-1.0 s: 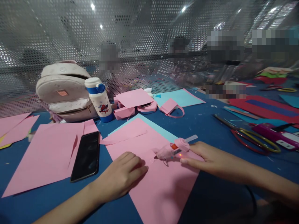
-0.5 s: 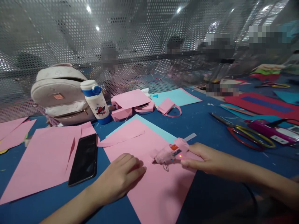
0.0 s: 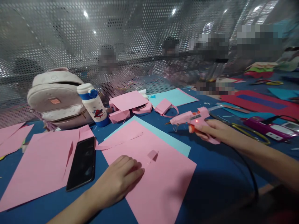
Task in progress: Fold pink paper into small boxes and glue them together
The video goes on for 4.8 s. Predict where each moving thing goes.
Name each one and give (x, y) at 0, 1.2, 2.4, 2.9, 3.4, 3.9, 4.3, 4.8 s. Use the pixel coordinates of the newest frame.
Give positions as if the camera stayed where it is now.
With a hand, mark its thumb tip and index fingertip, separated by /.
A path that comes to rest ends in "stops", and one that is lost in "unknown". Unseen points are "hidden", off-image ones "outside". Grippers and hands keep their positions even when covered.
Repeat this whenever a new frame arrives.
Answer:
pink hot glue gun: (193, 119) (202, 124) stops
left hand: (138, 176)/(146, 170) (136, 204)/(148, 189) unknown
right hand: (192, 124)/(190, 134) (193, 148)/(198, 153) (173, 160)/(161, 152) (155, 153)/(147, 149) (151, 154)/(153, 156) stops

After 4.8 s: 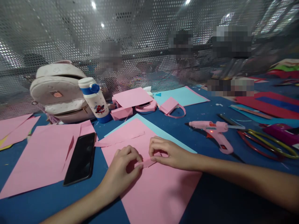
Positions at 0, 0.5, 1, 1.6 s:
right hand: (151, 157)/(154, 160) (153, 157)/(154, 160) (152, 161)/(152, 158) (148, 167)/(149, 162)

